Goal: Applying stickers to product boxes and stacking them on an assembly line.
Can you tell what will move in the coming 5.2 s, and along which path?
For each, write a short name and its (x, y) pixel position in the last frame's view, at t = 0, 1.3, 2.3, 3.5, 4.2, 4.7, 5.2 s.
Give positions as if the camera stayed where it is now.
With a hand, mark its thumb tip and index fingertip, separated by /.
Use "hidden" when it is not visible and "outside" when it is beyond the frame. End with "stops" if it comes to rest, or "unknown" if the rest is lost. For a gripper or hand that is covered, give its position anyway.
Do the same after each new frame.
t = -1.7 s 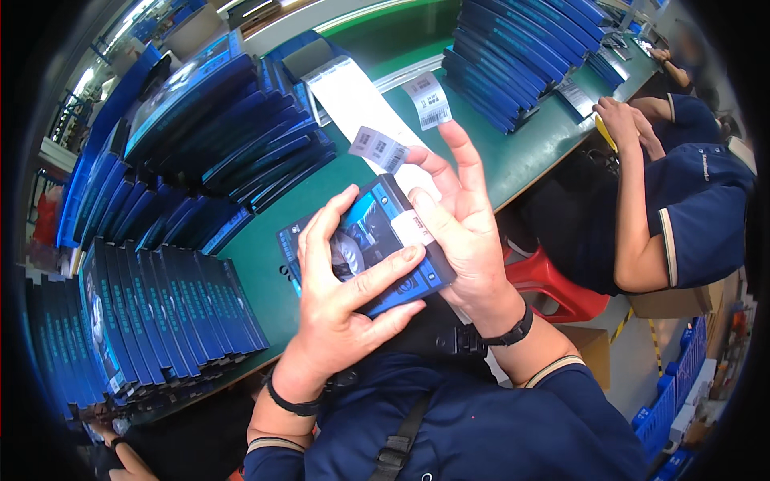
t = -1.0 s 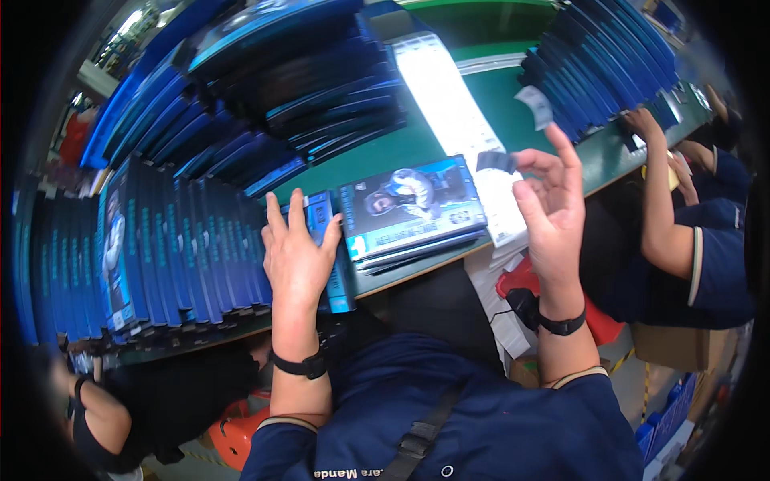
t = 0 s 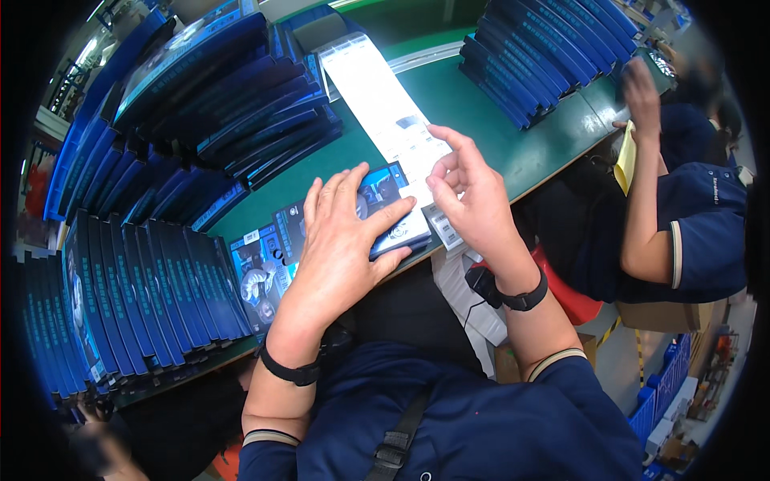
blue battery box: (351, 219) (269, 278) (259, 282) hidden hidden hidden hidden
blue battery box: hidden (354, 230) (366, 231) (256, 282) stops
long white sticker strip: (385, 120) (385, 120) (385, 120) (409, 154) (411, 114) (413, 135) (420, 138)
barcode sticker: (417, 195) hidden (247, 233) hidden hidden hidden hidden
barcode sticker: (411, 124) (431, 193) (424, 204) (243, 228) stops
left hand: (397, 257)/(407, 201) (265, 247)/(237, 221) (402, 271)/(414, 227) (395, 267)/(395, 191) (455, 183)/(453, 169) (474, 204)/(470, 203) (489, 216)/(475, 239)
right hand: (432, 180)/(436, 128) (439, 185)/(447, 183) (441, 184)/(451, 165) (481, 212)/(479, 203) (485, 166)/(483, 159) (535, 223)/(543, 216) (520, 220)/(520, 200)

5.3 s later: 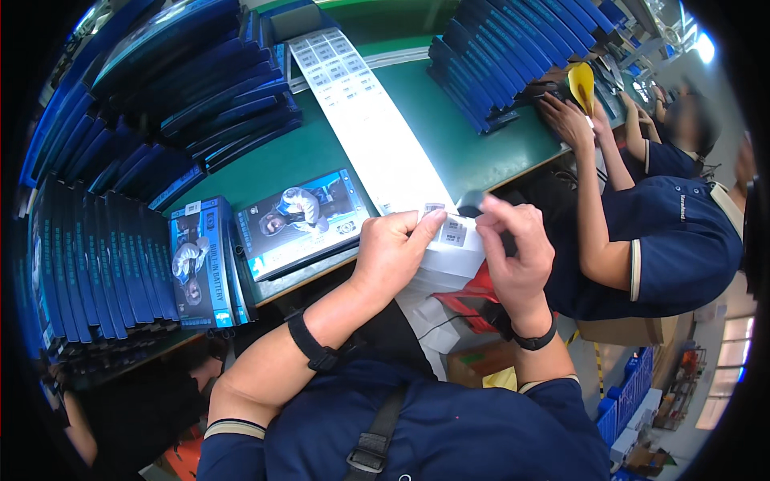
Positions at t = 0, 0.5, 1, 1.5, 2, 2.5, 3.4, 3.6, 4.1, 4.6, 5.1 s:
blue battery box: (301, 222) (301, 222) (301, 222) (333, 232) (326, 238) (339, 240) (195, 270) (195, 270) (195, 270) (195, 270) hidden
blue battery box: hidden hidden hidden hidden hidden hidden (322, 237) (322, 237) (319, 241) (342, 244) (195, 236)
barcode sticker: hidden hidden hidden (406, 195) (375, 210) (388, 216) (207, 216) (180, 216) (180, 216) (180, 216) hidden
barcode sticker: hidden hidden hidden (409, 131) (379, 137) (377, 155) (378, 209) (371, 210) (372, 213) (383, 225) (200, 196)
barcode sticker: (472, 202) (456, 199) (472, 141) (411, 108) (408, 116) (405, 124) (391, 144) (389, 148) (385, 158) (385, 154) hidden
left hand: (437, 215)/(422, 238) (440, 222)/(429, 241) (460, 286)/(452, 242) (337, 276)/(336, 189) (359, 273)/(359, 199) (367, 285)/(383, 238) (223, 247)/(191, 198) (331, 277)/(323, 208) (360, 268)/(373, 222) (383, 295)/(385, 222) (248, 270)/(211, 180)
right hand: (479, 229)/(487, 193) (469, 232)/(468, 200) (491, 210)/(491, 156) (402, 195)/(421, 132) (388, 197)/(391, 144) (394, 192)/(421, 134) (385, 199)/(405, 148) (382, 198)/(395, 151) (386, 201)/(394, 159) (391, 199)/(391, 160) (286, 121)/(335, 10)

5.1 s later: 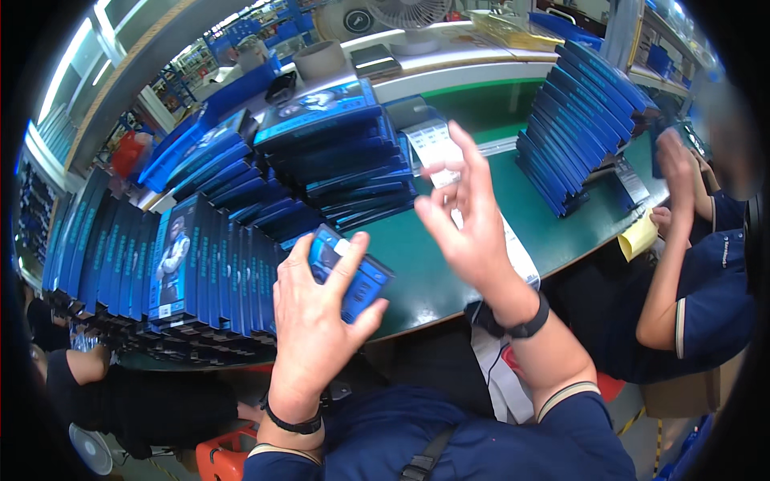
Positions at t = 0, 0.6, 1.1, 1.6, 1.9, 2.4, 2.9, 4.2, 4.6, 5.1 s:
blue battery box: (343, 274) (328, 294) (312, 298) (312, 298) (312, 298) (312, 298) (312, 298) hidden hidden hidden
blue battery box: (315, 111) (359, 138) (443, 291) (442, 290) (441, 290) (439, 297) (457, 311) (334, 304) (386, 279) (395, 250)
small stack of blue boxes: hidden hidden hidden hidden hidden hidden hidden (344, 308) (384, 289) (366, 268)
barcode sticker: (345, 248) (327, 249) (314, 249) (314, 249) (314, 249) (314, 249) (314, 249) hidden hidden hidden
barcode sticker: hidden hidden hidden (490, 276) (489, 275) (489, 279) (481, 314) (362, 251) (419, 320) (432, 330)
left hand: (374, 307)/(362, 238) (351, 297)/(316, 251) (462, 320)/(461, 264) (470, 314)/(470, 260) (470, 318)/(479, 265) (466, 327)/(485, 296) (471, 349)/(492, 307) (389, 379)/(378, 342) (368, 340)/(372, 321) (338, 347)/(296, 287)
right hand: (420, 206)/(451, 129) (427, 146)/(427, 81) (503, 281)/(510, 252) (501, 266)/(505, 267) (497, 267)/(501, 269) (504, 264)/(510, 243) (481, 292)/(458, 266) (347, 225)/(342, 246) (444, 284)/(430, 275) (413, 317)/(409, 244)

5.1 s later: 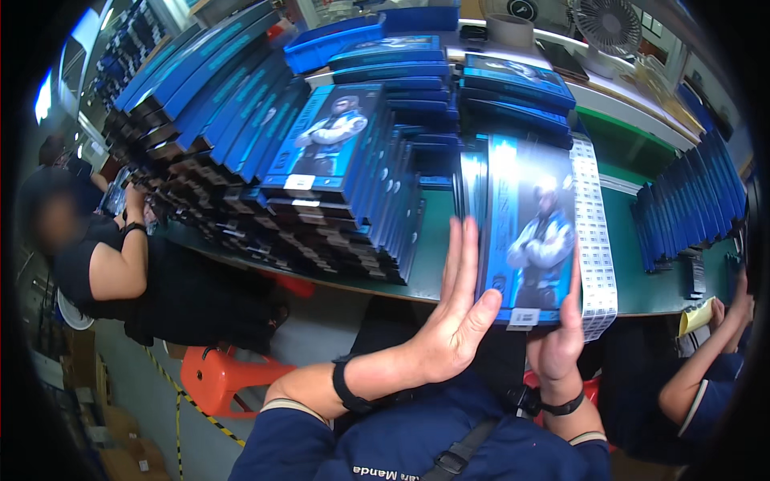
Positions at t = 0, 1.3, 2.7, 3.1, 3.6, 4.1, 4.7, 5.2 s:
blue battery box: (529, 231) (358, 51) hidden hidden hidden hidden hidden hidden
small stack of blue boxes: (520, 234) (414, 43) stops
barcode sticker: (523, 317) (355, 73) hidden hidden hidden hidden hidden hidden
left hand: (494, 295)/(461, 221) (191, 252)/(192, 246) (229, 227)/(221, 215) (291, 265)/(282, 254) (306, 383)/(310, 389) (338, 343)/(339, 342) (458, 339)/(464, 329) (670, 100)/(663, 118)
right hand: (572, 292)/(566, 230) (463, 201)/(459, 180) (407, 231)/(426, 202) (425, 255)/(432, 223) (541, 284)/(538, 249) (535, 294)/(534, 258) (599, 280)/(611, 258) (727, 271)/(712, 260)

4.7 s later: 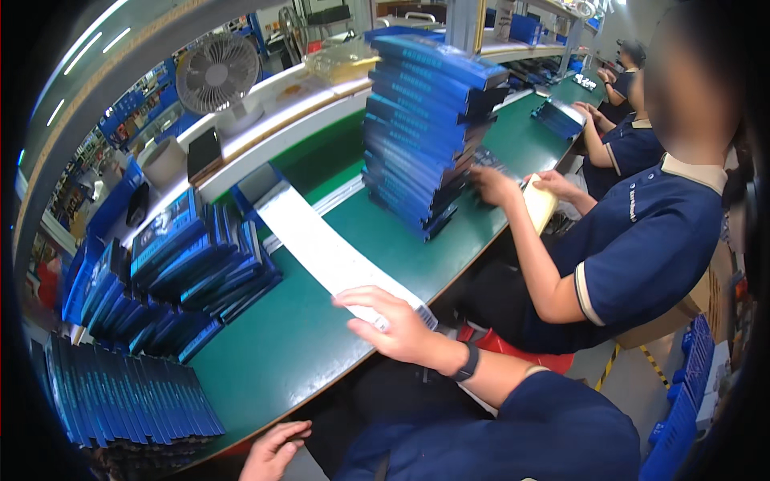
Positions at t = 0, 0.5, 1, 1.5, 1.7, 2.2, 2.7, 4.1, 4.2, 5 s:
tall stack of blue boxes: (433, 90) (433, 90) (429, 100) (337, 199) (286, 297) (276, 334) (270, 338) stops
blue battery box: (436, 54) (436, 54) (433, 58) (324, 145) (273, 267) (262, 308) stops
long white sticker strip: (331, 255) (331, 255) (331, 255) (331, 255) (331, 255) (331, 255) (331, 255) (339, 258) (336, 258) (347, 269)
barcode sticker: hidden hidden hidden hidden hidden hidden hidden (389, 272) (390, 274) (364, 187)
left hand: (298, 443)/(304, 427) (318, 75)/(338, 91) (370, 93)/(387, 106) (271, 260)/(268, 232) (261, 364)/(252, 329) (287, 400)/(261, 373) (363, 409)/(360, 386) (408, 294)/(410, 294) (408, 294)/(410, 295) (437, 332)/(407, 286)
right hand: (352, 323)/(342, 300) (514, 161)/(495, 158) (489, 115)/(471, 112) (444, 192)/(410, 171) (376, 285)/(357, 255) (339, 304)/(330, 272) (438, 306)/(449, 297) (419, 287)/(406, 270) (418, 289)/(404, 273) (397, 259)/(382, 186)

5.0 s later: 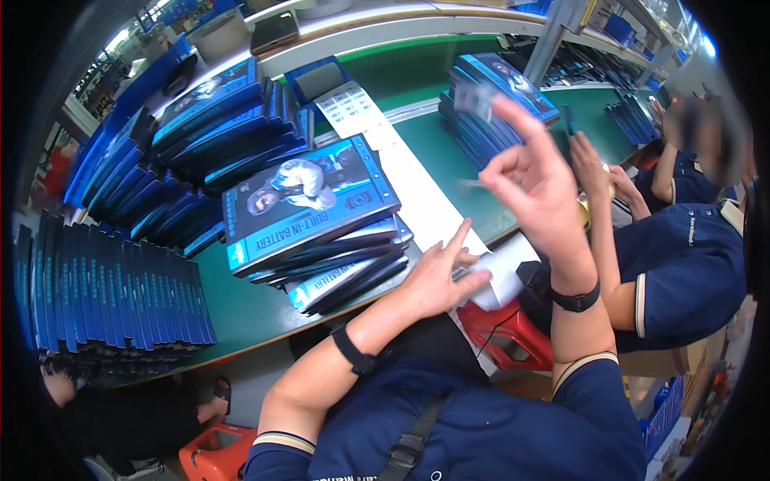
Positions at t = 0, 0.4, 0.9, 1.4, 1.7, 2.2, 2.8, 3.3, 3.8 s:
blue battery box: (309, 201) (309, 201) (318, 196) (338, 234) (287, 295) (249, 302) hidden hidden hidden
blue battery box: hidden hidden hidden hidden (312, 189) (312, 189) (323, 195) (325, 219) (253, 275)
long white sticker strip: (409, 186) (415, 204) stops
barcode sticker: (472, 183) (387, 159) (381, 164) (382, 205) (260, 274) hidden hidden hidden hidden
barcode sticker: hidden (382, 79) (374, 95) (346, 110) (297, 119) (391, 183) (387, 188) (387, 200) (243, 258)
barcode sticker: (474, 99) (376, 60) (366, 83) (405, 51) (361, 72) (389, 110) (384, 132) (402, 99) (343, 119)
left hand: (486, 280)/(465, 224) (375, 291)/(379, 245) (351, 243)/(367, 168) (385, 311)/(392, 229) (347, 353)/(288, 272) (268, 301)/(256, 263) (351, 247)/(360, 169) (362, 290)/(373, 221) (300, 320)/(251, 242)
right hand: (485, 185)/(494, 104) (399, 142)/(401, 65) (394, 149)/(385, 87) (390, 157)/(419, 74) (326, 246)/(366, 95) (405, 172)/(413, 116) (408, 179)/(406, 132) (402, 174)/(424, 117) (348, 245)/(366, 140)

